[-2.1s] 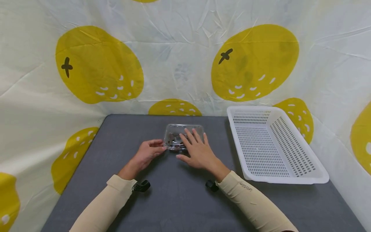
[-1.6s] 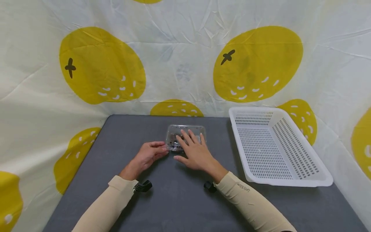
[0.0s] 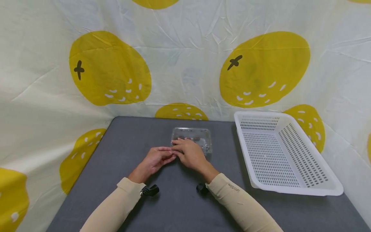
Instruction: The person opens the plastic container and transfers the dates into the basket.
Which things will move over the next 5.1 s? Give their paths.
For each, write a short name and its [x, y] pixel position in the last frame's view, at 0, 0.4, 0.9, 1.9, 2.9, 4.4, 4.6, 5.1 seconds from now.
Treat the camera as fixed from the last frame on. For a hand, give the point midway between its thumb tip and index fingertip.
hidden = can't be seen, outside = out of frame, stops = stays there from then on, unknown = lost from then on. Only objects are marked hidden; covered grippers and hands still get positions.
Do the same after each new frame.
left hand: [177, 152] [177, 152] [178, 152] [179, 152] [182, 146] [181, 149] stops
right hand: [175, 151] [176, 150] [175, 151] [179, 146] [182, 143] [204, 137] [205, 138] [209, 132]

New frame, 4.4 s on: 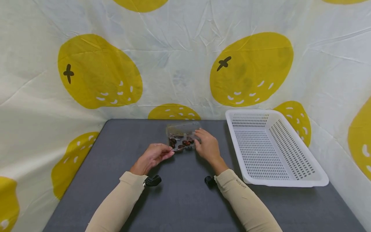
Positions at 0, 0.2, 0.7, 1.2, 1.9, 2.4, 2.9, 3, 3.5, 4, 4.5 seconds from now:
clear plastic clamshell container: [184, 137] [184, 137] [184, 139] [184, 141] [184, 140] [185, 140] [186, 142] [186, 142] [186, 143] stops
left hand: [176, 149] [175, 149] [174, 149] [171, 149] [171, 149] [170, 153] [170, 157] [170, 157] [171, 160] stops
right hand: [198, 137] [199, 137] [202, 132] [205, 125] [207, 122] [207, 121] [207, 124] [207, 124] [207, 129] [207, 134] [209, 137]

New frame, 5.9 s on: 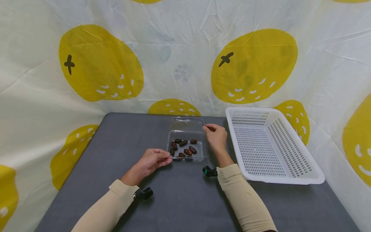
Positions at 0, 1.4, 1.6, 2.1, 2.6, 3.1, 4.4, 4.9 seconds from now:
dark brown date: [181, 155] [181, 155] [181, 155] [182, 154] [181, 153] [182, 152] [192, 137] [199, 132]
right hand: [208, 126] [183, 142] [181, 144] [184, 152] [184, 155] [184, 152] [194, 136] [202, 131]

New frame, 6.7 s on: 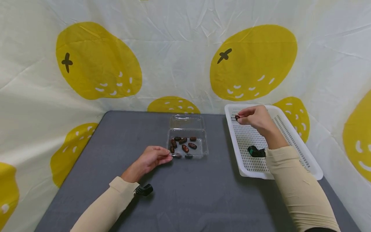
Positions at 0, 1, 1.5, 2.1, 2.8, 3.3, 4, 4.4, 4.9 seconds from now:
dark brown date: [237, 117] [241, 120] [238, 126] [235, 134] stops
right hand: [242, 118] [246, 120] [244, 126] [243, 129] [240, 119] [233, 114] [220, 114] [213, 116] [203, 121]

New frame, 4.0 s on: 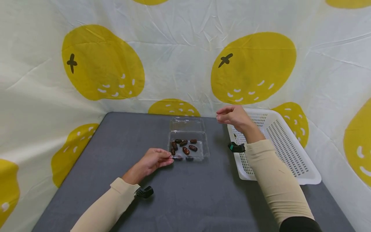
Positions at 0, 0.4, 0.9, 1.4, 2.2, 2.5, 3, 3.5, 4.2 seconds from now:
dark brown date: [185, 150] [185, 150] [185, 150] [185, 150] [185, 150] [185, 150] [185, 150] [184, 149] [177, 146]
right hand: [221, 116] [214, 117] [204, 122] [196, 130] [189, 142] [188, 144] [187, 149] [186, 151] [183, 147]

